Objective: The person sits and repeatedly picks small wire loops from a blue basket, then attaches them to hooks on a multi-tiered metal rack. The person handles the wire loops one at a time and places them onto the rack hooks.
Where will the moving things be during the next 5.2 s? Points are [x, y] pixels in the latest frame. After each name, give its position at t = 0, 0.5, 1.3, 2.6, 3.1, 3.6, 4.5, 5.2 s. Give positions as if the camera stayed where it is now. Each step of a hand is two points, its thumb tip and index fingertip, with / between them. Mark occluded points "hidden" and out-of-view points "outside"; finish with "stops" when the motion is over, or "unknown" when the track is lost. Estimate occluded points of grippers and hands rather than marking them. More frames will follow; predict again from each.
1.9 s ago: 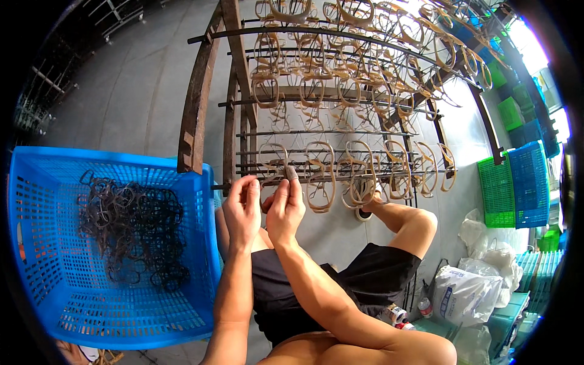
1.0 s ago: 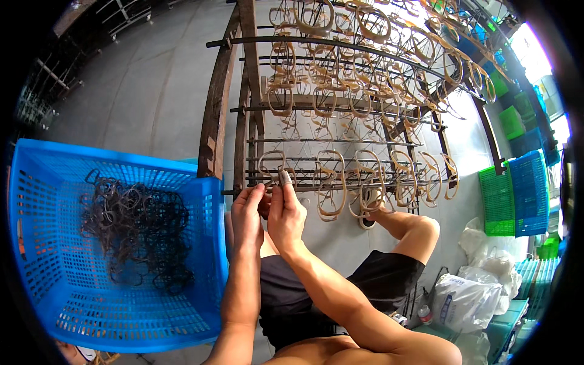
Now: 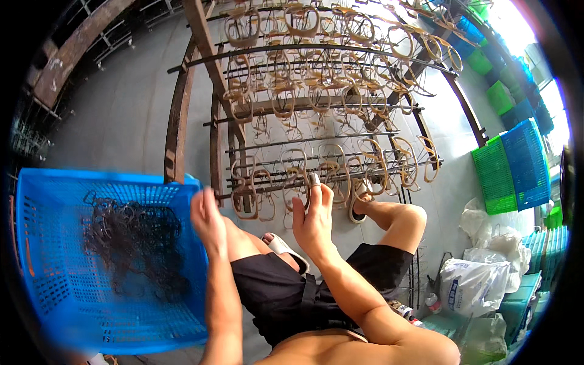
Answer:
black metal rod with hooks: [330, 180] [330, 180] [330, 180] [321, 171] hidden hidden hidden hidden
left hand: [214, 193]/[220, 200] [283, 192]/[282, 185] [278, 190]/[286, 190] [209, 197]/[202, 187] unknown
right hand: [300, 198]/[312, 184] [298, 192]/[299, 178] [296, 189]/[294, 176] [422, 159]/[424, 149] unknown

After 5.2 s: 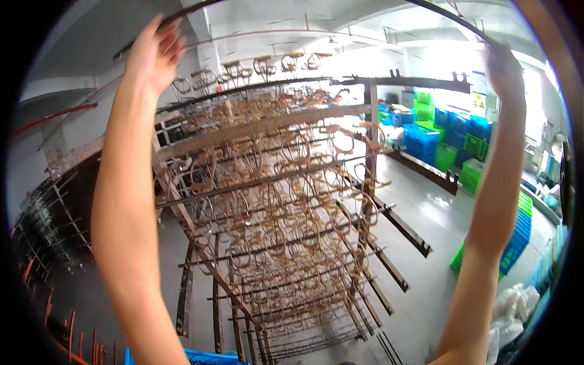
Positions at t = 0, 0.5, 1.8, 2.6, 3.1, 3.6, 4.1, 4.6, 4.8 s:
black metal rod with hooks: hidden [398, 340] [321, 350] [327, 345] stops
tan eyeglass frame: hidden hidden hidden hidden outside [341, 347] [380, 322] [375, 324] [375, 324]
left hand: [167, 27]/[180, 32] [330, 334]/[338, 336] [273, 359]/[275, 358] outside outside [190, 363]/[187, 356] outside outside outside
right hand: [477, 57]/[477, 54] [484, 305]/[480, 304] [378, 324]/[375, 323] outside outside [347, 351]/[345, 353] [386, 322]/[384, 321] [382, 324]/[380, 323] [381, 325]/[379, 324]

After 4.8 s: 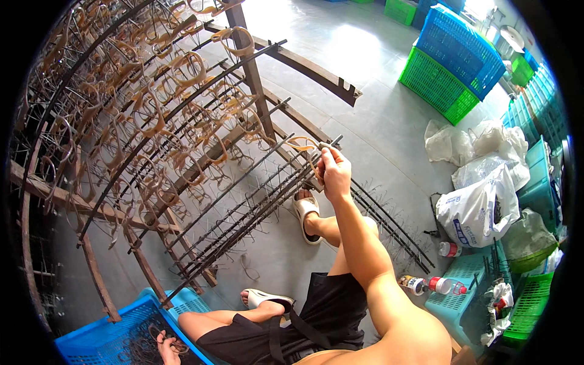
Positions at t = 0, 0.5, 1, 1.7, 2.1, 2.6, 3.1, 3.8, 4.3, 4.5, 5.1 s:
tan eyeglass frame: [312, 153] [307, 155] [299, 161] [304, 155] [308, 164] stops
tan eyeglass frame: [169, 339] [174, 339] [175, 341] [168, 342] [184, 344] [219, 254] [292, 178] [284, 177] [274, 183] [275, 181] [291, 179]
left hand: [167, 338]/[161, 330] [171, 337]/[170, 333] [170, 343]/[168, 334] [162, 347]/[161, 342] [178, 351]/[176, 347] [174, 353]/[162, 348] [175, 347]/[171, 344] [178, 351]/[173, 347] [173, 355]/[171, 352] [171, 357]/[173, 355] [181, 362]/[175, 359]
right hand: [325, 150]/[318, 150] [320, 150]/[314, 151] [305, 157]/[302, 154] [314, 146]/[312, 146] [195, 329]/[176, 321] [222, 269]/[223, 270] [300, 174]/[295, 177] [295, 175]/[288, 174] [282, 184]/[279, 182] [280, 184]/[279, 178] [288, 179]/[290, 178]

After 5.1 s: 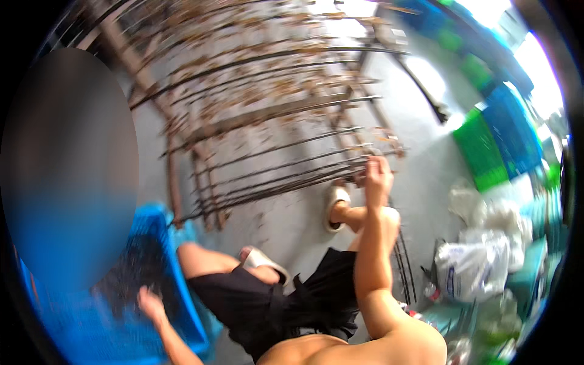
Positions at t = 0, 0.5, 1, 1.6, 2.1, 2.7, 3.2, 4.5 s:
tan eyeglass frame: hidden [156, 275] [165, 262] [345, 165] [334, 162] [334, 161] [326, 164] [333, 166]
tan eyeglass frame: hidden [142, 281] [140, 268] [178, 264] [222, 252] [230, 253] [242, 255] [257, 263]
tan eyeglass frame: hidden hidden hidden [189, 269] [228, 285] [237, 278] [243, 277] [251, 285]
left hand: [149, 288]/[144, 283] [135, 291]/[130, 288] [140, 284]/[138, 282] [163, 283]/[153, 274] [193, 264]/[195, 259] [209, 265]/[208, 261] [219, 268]/[219, 262] [241, 251]/[242, 243]
right hand: [372, 158]/[371, 159] [178, 270]/[171, 254] [179, 266]/[176, 258] [351, 179]/[347, 175] [342, 171]/[339, 164] [344, 167]/[341, 161] [332, 168]/[331, 160] [283, 250]/[289, 210]

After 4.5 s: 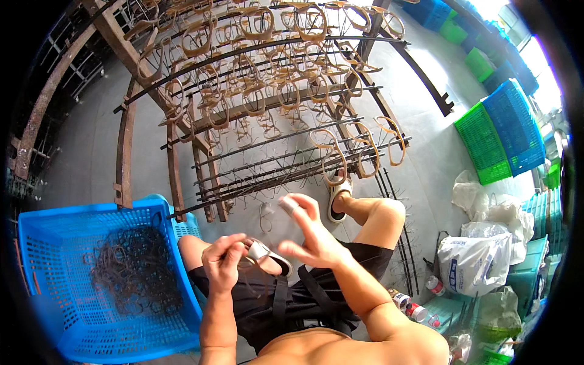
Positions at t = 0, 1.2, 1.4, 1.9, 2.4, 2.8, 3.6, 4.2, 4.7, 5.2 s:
tan eyeglass frame: [255, 255] [295, 163] [294, 162] [293, 162] [284, 166] stops
tan eyeglass frame: [251, 278] [215, 277] [214, 281] [216, 273] [208, 255] [220, 252] [229, 229] [263, 184] [249, 179] [249, 179]
left hand: [240, 244]/[241, 236] [202, 272]/[204, 266] [199, 270]/[196, 260] [197, 268]/[196, 258] [191, 260]/[192, 257] [194, 258]/[197, 256] [239, 267]/[237, 259] [158, 234]/[155, 235] [161, 246]/[155, 248] [163, 251]/[157, 248]
right hand: [282, 241]/[286, 200] [308, 164]/[305, 161] [308, 162]/[306, 160] [309, 162]/[301, 164] [291, 167]/[294, 155] [296, 164]/[296, 156] [267, 237]/[265, 221] [281, 192]/[280, 185] [270, 184]/[266, 179] [267, 182]/[264, 174]

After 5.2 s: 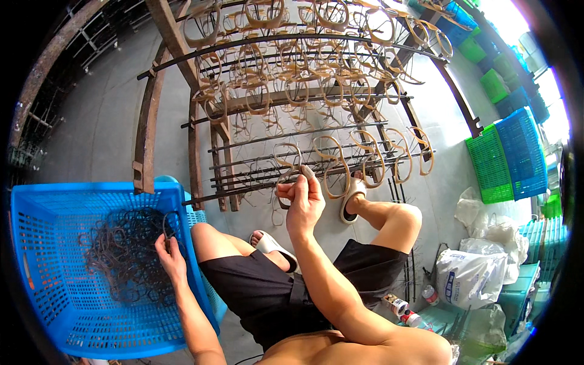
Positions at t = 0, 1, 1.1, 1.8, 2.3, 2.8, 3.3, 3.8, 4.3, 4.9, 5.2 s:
tan eyeglass frame: [169, 233] [177, 242] [177, 242] [234, 278] [261, 195] [248, 182] [237, 181] [241, 182] [242, 187] hidden hidden
dark eyeglass frame: hidden hidden hidden hidden hidden hidden hidden [166, 250] [158, 239] hidden hidden
left hand: [171, 239]/[164, 234] [171, 253]/[172, 244] [172, 254]/[172, 244] [237, 284]/[236, 278] [176, 237]/[165, 224] [155, 230]/[138, 221] [171, 247]/[172, 244] [158, 253]/[156, 250] [164, 248]/[154, 241] [211, 163]/[229, 161] [230, 202]/[248, 192]
right hand: [303, 177]/[299, 169] [296, 169]/[292, 167] [294, 170]/[290, 164] [257, 271]/[245, 241] [273, 201]/[274, 190] [259, 183]/[258, 171] [243, 182]/[245, 171] [248, 180]/[249, 171] [275, 242]/[271, 211] [449, 148]/[446, 148] [375, 188]/[374, 197]

